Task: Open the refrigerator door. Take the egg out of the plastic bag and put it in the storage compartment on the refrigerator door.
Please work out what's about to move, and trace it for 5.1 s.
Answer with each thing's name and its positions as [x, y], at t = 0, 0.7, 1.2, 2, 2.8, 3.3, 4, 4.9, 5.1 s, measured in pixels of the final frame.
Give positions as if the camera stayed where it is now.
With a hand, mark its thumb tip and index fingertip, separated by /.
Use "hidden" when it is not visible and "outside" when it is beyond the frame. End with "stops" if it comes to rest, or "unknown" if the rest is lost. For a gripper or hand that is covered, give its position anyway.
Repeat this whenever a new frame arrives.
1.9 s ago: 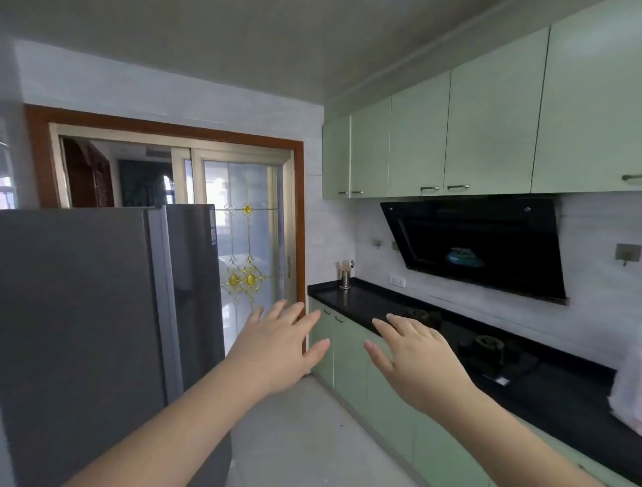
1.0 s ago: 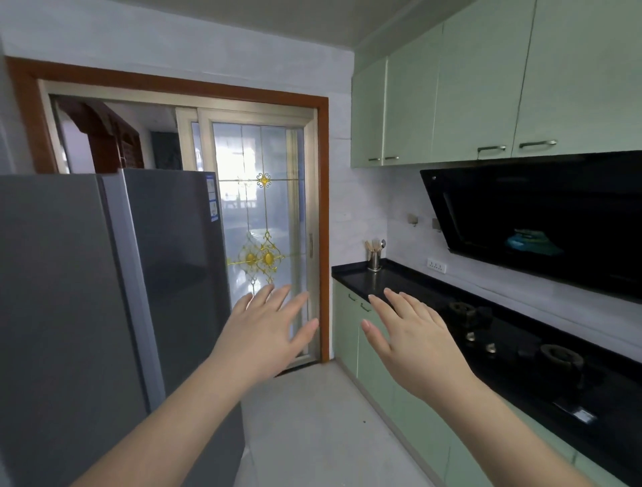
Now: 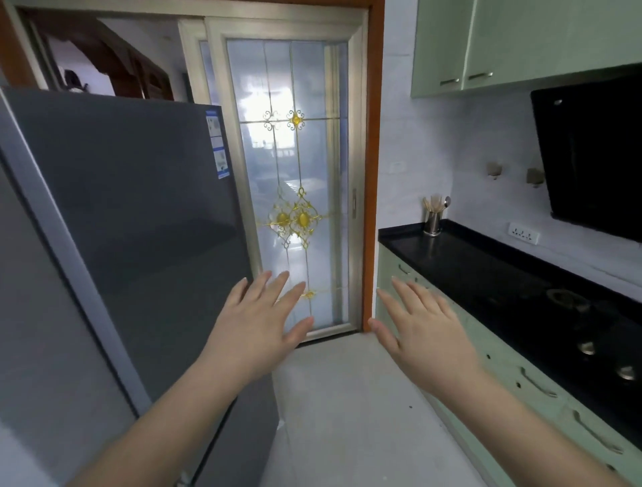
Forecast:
gray upper refrigerator door: [150, 266] [150, 266] [150, 266] [174, 211] [193, 228] [215, 233] [260, 241] [279, 236] [293, 212]
left hand: [311, 317]/[305, 276] [203, 320]/[181, 308] [114, 324]/[79, 316] [120, 293]/[95, 311] [137, 297]/[118, 312] [217, 290]/[200, 298] [266, 301]/[245, 283] [316, 263]/[307, 250] [309, 258]/[299, 242]
right hand: [374, 320]/[385, 304] [247, 292]/[246, 278] [139, 279]/[127, 260] [90, 261]/[78, 255] [117, 254]/[117, 258] [202, 254]/[175, 247] [296, 280]/[279, 253] [337, 242]/[330, 229] [337, 243]/[331, 233]

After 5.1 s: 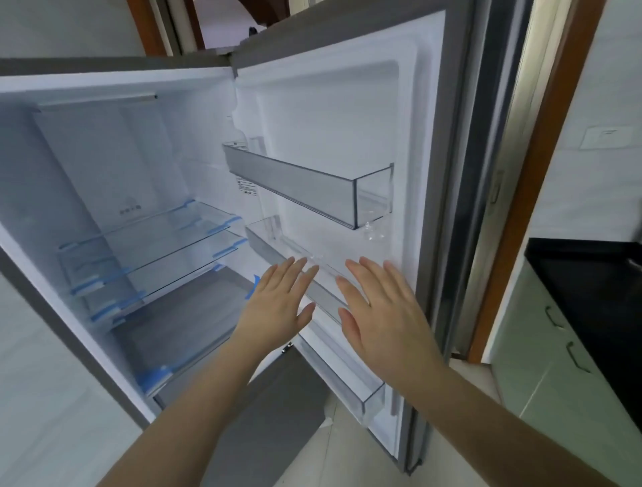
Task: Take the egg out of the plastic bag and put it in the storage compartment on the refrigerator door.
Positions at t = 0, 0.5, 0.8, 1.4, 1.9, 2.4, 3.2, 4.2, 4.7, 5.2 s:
left hand: [313, 302]/[311, 269] [314, 272]/[312, 242] [318, 261]/[323, 240] [341, 258]/[343, 233] [347, 259]/[345, 222] [346, 267]/[346, 233] [353, 405]/[399, 355] unknown
right hand: [343, 305]/[346, 278] [348, 306]/[364, 270] [350, 276]/[368, 251] [380, 262]/[391, 234] [377, 263]/[389, 228] [390, 277]/[405, 246] [387, 439]/[430, 391] unknown

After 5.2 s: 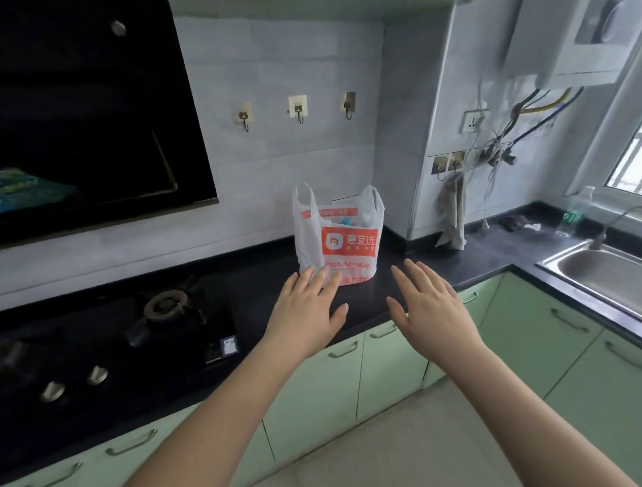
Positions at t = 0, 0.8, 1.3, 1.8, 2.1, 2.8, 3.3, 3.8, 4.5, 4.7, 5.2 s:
white and red plastic bag: [339, 243] [339, 243] [339, 243] [339, 243] [342, 239] [340, 243] [348, 248] [350, 258] stops
left hand: [346, 299]/[337, 264] [373, 234]/[365, 212] [351, 213]/[347, 196] [340, 209]/[342, 197] [335, 211]/[335, 207] [317, 237]/[308, 222] [325, 252]/[316, 231] [330, 267]/[319, 252] [339, 276]/[336, 277] [339, 282]/[336, 280] [339, 289]/[335, 289]
right hand: [388, 297]/[395, 263] [390, 229]/[390, 211] [359, 216]/[361, 201] [360, 212]/[352, 195] [351, 215]/[345, 202] [356, 225]/[353, 206] [366, 234]/[364, 217] [373, 252]/[367, 240] [369, 269]/[368, 263] [376, 276]/[376, 272] [370, 270]/[370, 273]

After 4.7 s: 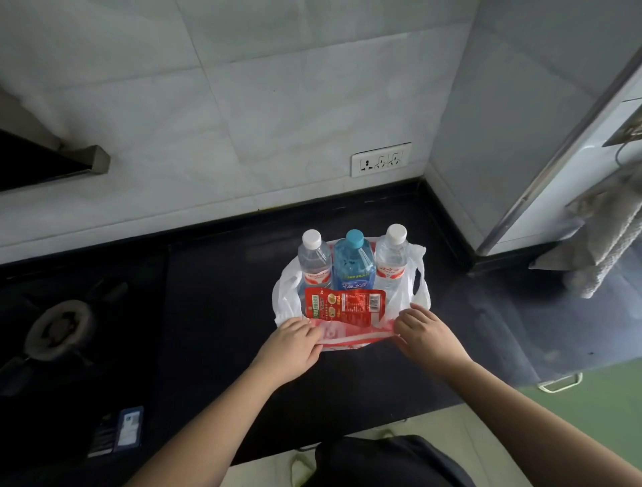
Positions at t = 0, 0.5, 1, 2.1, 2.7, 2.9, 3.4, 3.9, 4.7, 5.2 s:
white and red plastic bag: [349, 329] [344, 335] [345, 337] [345, 314] stops
red sauce pouch: [345, 305] [345, 305] [345, 305] [350, 312] [354, 337] [346, 345] [339, 347] stops
brown egg: hidden hidden hidden hidden [319, 309] [319, 309] [319, 309] [319, 309] [305, 321] [294, 330]
brown egg: hidden hidden hidden hidden [362, 312] [362, 312] [362, 312] [361, 312] [356, 323] [352, 332]
left hand: [321, 346]/[320, 335] [319, 361]/[317, 348] [324, 357]/[324, 334] [330, 321]/[333, 290] [322, 347]/[333, 337] [322, 368]/[329, 360] [339, 337]/[324, 303] [304, 324]/[305, 308] [318, 325]/[321, 307] [295, 321]/[294, 313]
right hand: [394, 340]/[396, 330] [381, 343]/[383, 336] [354, 354]/[351, 342] [366, 319]/[370, 291] [379, 351]/[376, 343] [376, 365]/[371, 362] [360, 336]/[353, 314] [364, 325]/[353, 306] [359, 331]/[351, 309] [353, 325]/[349, 316]

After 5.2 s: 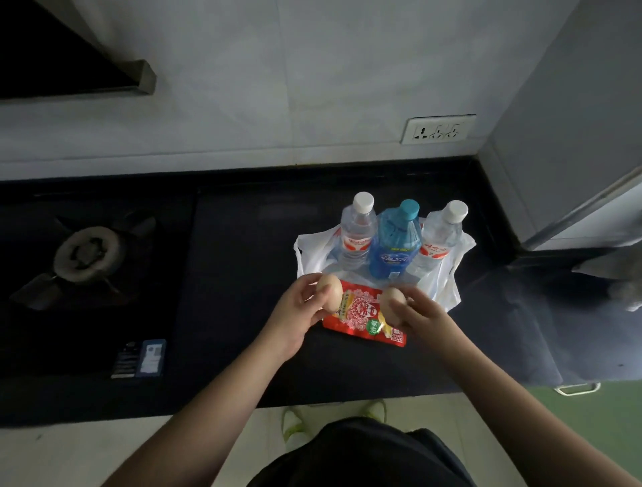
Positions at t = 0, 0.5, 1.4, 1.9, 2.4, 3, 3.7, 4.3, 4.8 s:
brown egg: [330, 293] [219, 338] outside outside hidden hidden hidden hidden hidden
brown egg: [392, 305] [294, 327] [174, 478] outside hidden hidden hidden hidden hidden
left hand: [334, 285]/[332, 277] [208, 316]/[237, 307] outside outside unknown
right hand: [392, 298]/[388, 289] [304, 299]/[287, 298] [158, 428]/[152, 449] outside unknown

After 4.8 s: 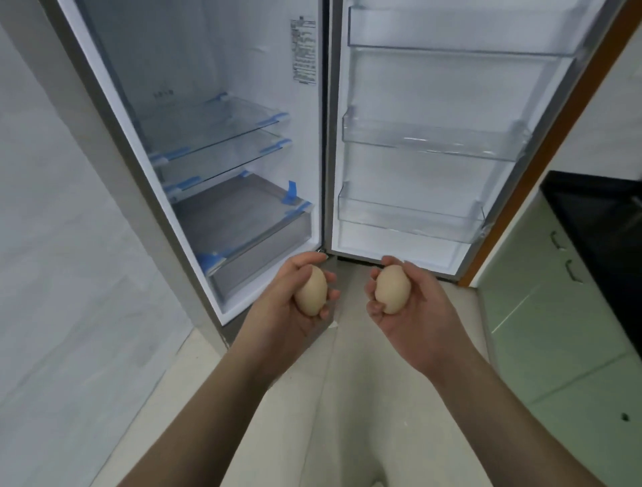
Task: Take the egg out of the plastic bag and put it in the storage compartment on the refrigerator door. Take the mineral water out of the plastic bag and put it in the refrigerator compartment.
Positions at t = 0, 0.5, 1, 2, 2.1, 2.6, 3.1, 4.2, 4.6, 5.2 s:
brown egg: [311, 290] [375, 201] [359, 139] [389, 101] [393, 104] [403, 123] [404, 127] [398, 127] stops
brown egg: [392, 288] [441, 201] [422, 143] [433, 101] [431, 106] [425, 127] [423, 130] stops
left hand: [315, 272]/[328, 263] [373, 186]/[383, 187] [359, 131]/[370, 129] [396, 96]/[396, 96] [401, 99]/[401, 99] [411, 132]/[406, 124] [412, 135]/[405, 126] [400, 115]/[398, 104] [401, 127]/[403, 112] [447, 180]/[448, 168]
right hand: [393, 265]/[379, 264] [446, 183]/[431, 181] [427, 131]/[416, 123] [432, 91]/[425, 88] [426, 97]/[422, 93] [415, 129]/[415, 120] [412, 133]/[417, 126] [422, 115]/[427, 118] [422, 140]/[435, 138] [475, 181]/[489, 183]

